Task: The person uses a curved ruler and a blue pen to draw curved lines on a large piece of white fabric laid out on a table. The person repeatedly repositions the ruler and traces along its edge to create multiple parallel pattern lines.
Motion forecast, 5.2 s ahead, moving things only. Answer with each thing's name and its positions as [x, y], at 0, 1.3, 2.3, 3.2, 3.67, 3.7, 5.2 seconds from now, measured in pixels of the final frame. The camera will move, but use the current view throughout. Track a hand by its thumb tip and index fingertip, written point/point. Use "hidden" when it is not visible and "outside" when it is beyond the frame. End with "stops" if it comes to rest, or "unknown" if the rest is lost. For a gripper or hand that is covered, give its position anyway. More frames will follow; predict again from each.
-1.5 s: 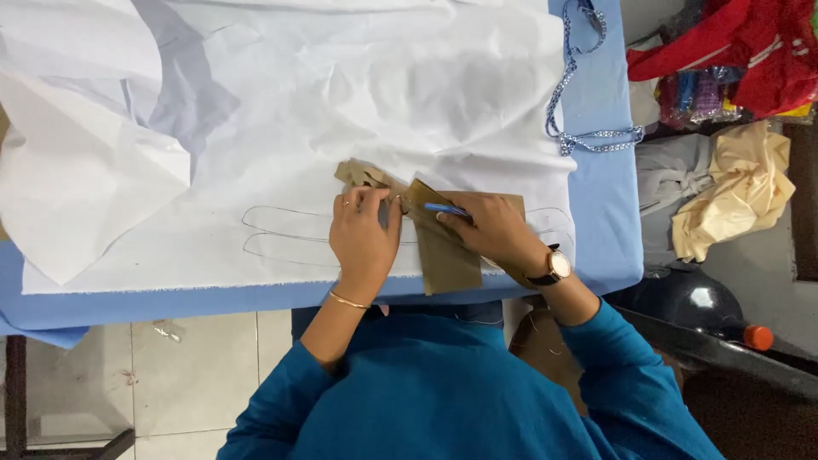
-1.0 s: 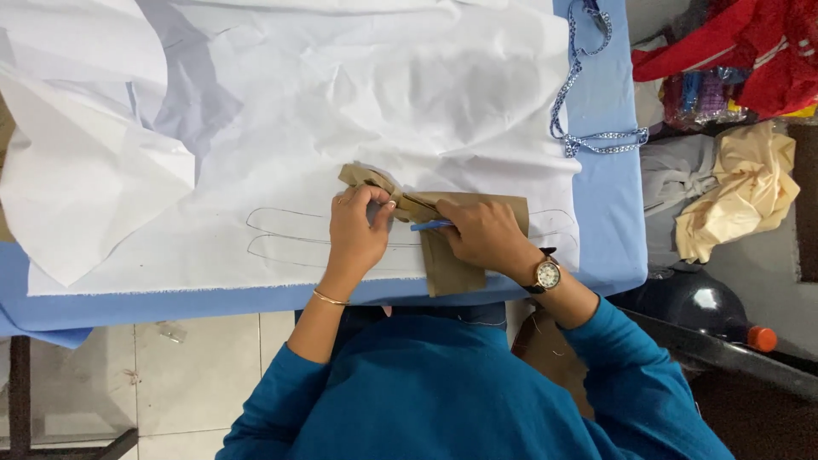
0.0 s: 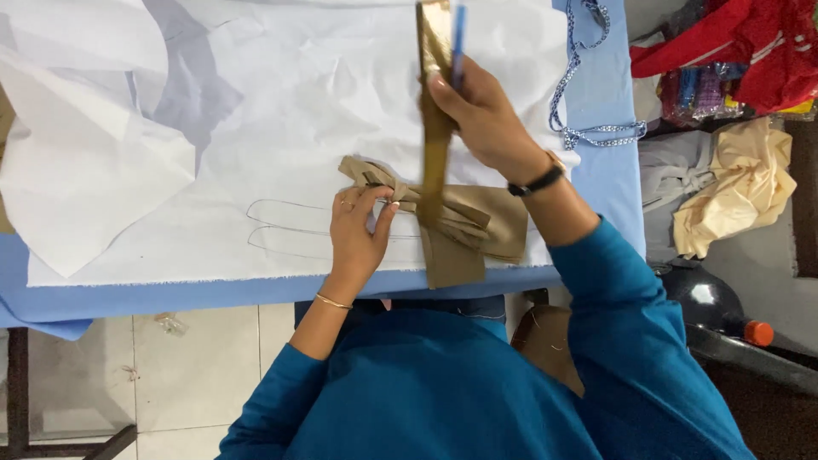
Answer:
blue pen: [459, 41] [318, 82] [297, 117] [292, 133] [287, 145] [289, 144] [723, 427]
wide gold collar template: [435, 112] [340, 107] [343, 146] [346, 158] [361, 169] [363, 170] [700, 399]
small tied khaki fabric bundle: [450, 224] [451, 222] [454, 228] [455, 227] [457, 231] [457, 231] [690, 431]
left hand: [393, 205]/[391, 193] [390, 207]/[387, 197] [386, 207]/[385, 199] [358, 190]/[347, 187] [359, 186]/[354, 192] [359, 185]/[354, 192] [387, 237]/[357, 189]
right hand: [433, 78]/[435, 93] [316, 96]/[342, 77] [309, 134]/[331, 126] [305, 148]/[268, 106] [310, 175]/[279, 130] [313, 175]/[283, 133] [682, 440]/[695, 453]

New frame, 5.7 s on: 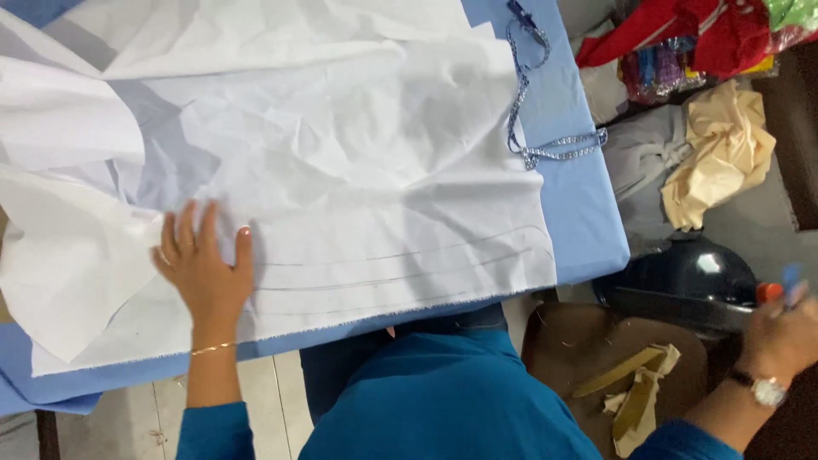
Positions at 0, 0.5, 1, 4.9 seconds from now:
blue pen: [790, 284] [443, 108] [398, 57] [501, 102]
left hand: [244, 230]/[215, 206] [242, 232]/[196, 197] [254, 239]/[193, 207] unknown
right hand: [789, 292]/[799, 288] [404, 98]/[420, 77] [371, 70]/[367, 20] [467, 65]/[445, 58]

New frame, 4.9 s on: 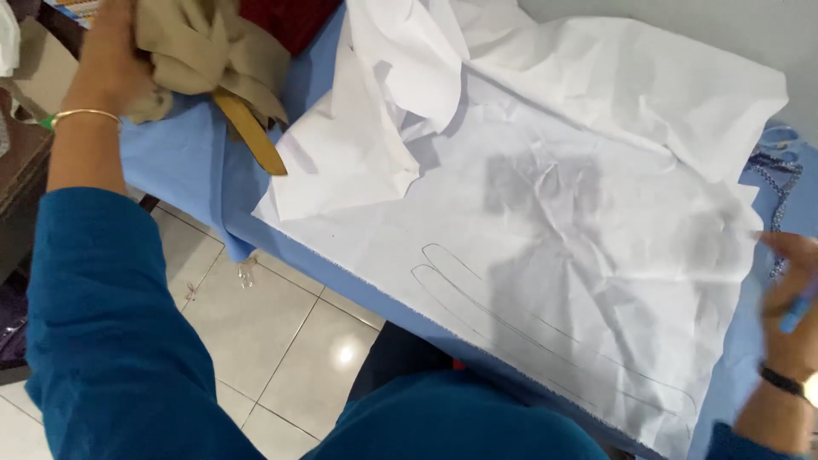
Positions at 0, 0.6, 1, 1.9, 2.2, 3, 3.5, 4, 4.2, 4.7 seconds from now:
blue pen: [798, 310] [297, 198] [304, 191] [748, 394] [728, 372] [699, 405] [655, 411] [700, 430] stops
narrow curved gold ruler: [249, 132] [263, 145] [276, 138] [591, 304] [581, 292] [577, 309] [574, 312] stops
large crumpled khaki fabric bundle: hidden [224, 71] [240, 81] hidden hidden [392, 155] stops
right hand: [793, 263]/[760, 237] [291, 213]/[288, 166] [302, 166]/[296, 169] [701, 367]/[728, 374] [701, 352]/[717, 361] [678, 370]/[706, 365] [645, 383]/[653, 377] [689, 405]/[698, 396] stops

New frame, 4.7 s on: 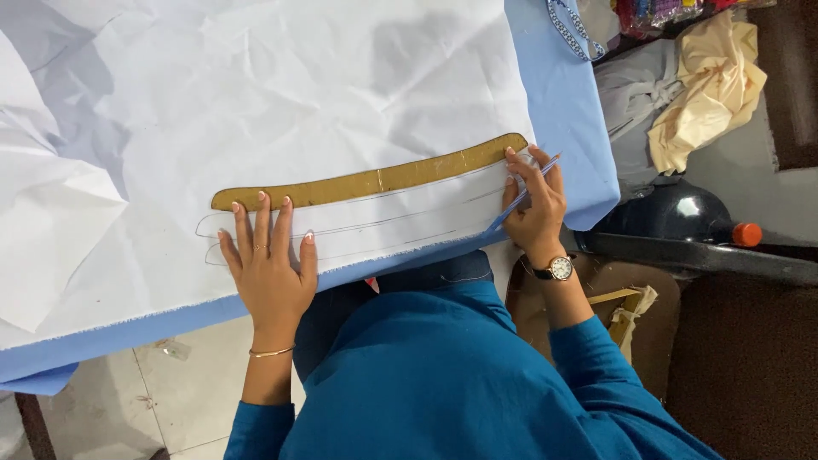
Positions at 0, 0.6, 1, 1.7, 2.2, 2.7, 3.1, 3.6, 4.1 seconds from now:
left hand: [310, 236]/[290, 202] [306, 234]/[293, 199] [306, 236]/[297, 199] [414, 228]/[397, 183] [413, 228]/[399, 183] [409, 228]/[396, 185] [409, 228]/[392, 184] [412, 228]/[399, 183] [413, 228]/[399, 185]

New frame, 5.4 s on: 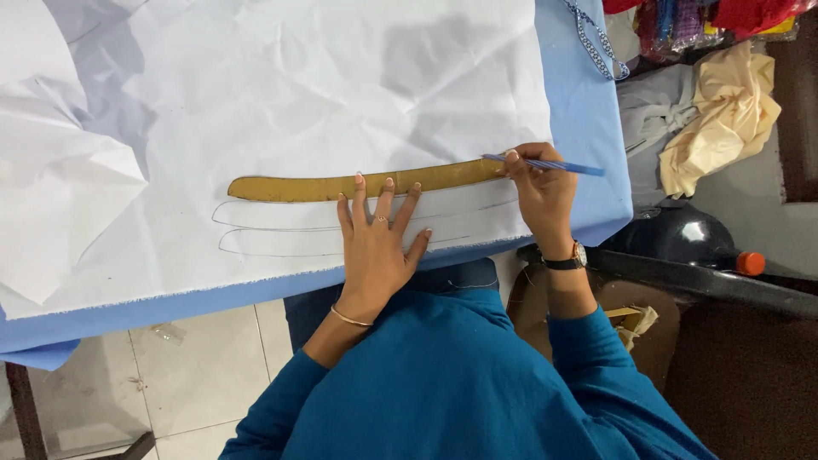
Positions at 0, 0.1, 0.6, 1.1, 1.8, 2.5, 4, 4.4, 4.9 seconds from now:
blue pen: [544, 164] [536, 159] [448, 154] [443, 158] [554, 151] [578, 153] [439, 160] stops
right hand: [508, 150]/[507, 156] [495, 151]/[491, 155] [409, 163]/[412, 162] [408, 166]/[409, 167] [510, 149]/[515, 153] [552, 141]/[553, 149] [409, 165]/[410, 170] [403, 159]/[406, 169] [401, 159]/[405, 169]

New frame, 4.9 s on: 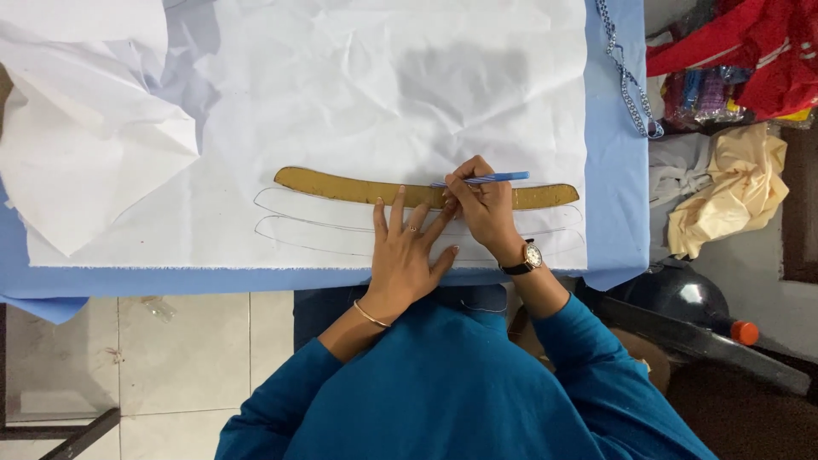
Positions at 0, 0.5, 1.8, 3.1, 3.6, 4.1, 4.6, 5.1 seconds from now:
blue pen: [483, 179] [449, 179] [382, 161] [295, 156] [280, 162] [280, 160] [292, 146] [351, 158]
right hand: [449, 173]/[449, 183] [425, 177]/[433, 186] [357, 175]/[358, 180] [283, 171]/[280, 174] [269, 181]/[269, 185] [267, 180]/[266, 185] [280, 166]/[278, 169] [329, 175]/[335, 176]

